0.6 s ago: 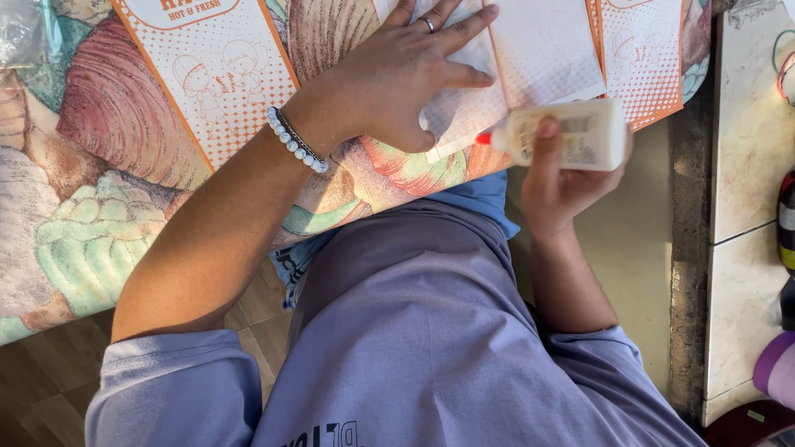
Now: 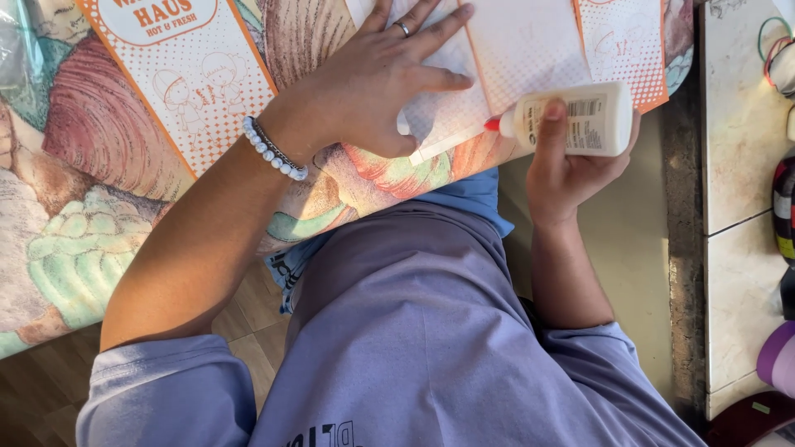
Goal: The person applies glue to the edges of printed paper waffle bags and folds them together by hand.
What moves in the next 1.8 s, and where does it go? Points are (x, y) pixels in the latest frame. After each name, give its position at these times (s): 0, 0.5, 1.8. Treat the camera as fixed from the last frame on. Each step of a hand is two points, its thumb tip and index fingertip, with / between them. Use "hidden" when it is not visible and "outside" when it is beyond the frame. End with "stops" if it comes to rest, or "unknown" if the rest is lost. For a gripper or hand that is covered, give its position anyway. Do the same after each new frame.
white glue bottle with red tip: (566, 120) (686, 110) (447, 153)
unfolded paper waffle bag: (491, 52) (419, 33) (407, 29)
left hand: (401, 144)/(469, 84) (421, 109)/(427, 50) (372, 149)/(413, 87)
right hand: (561, 102)/(605, 98) (695, 102)/(722, 102) (431, 147)/(463, 132)

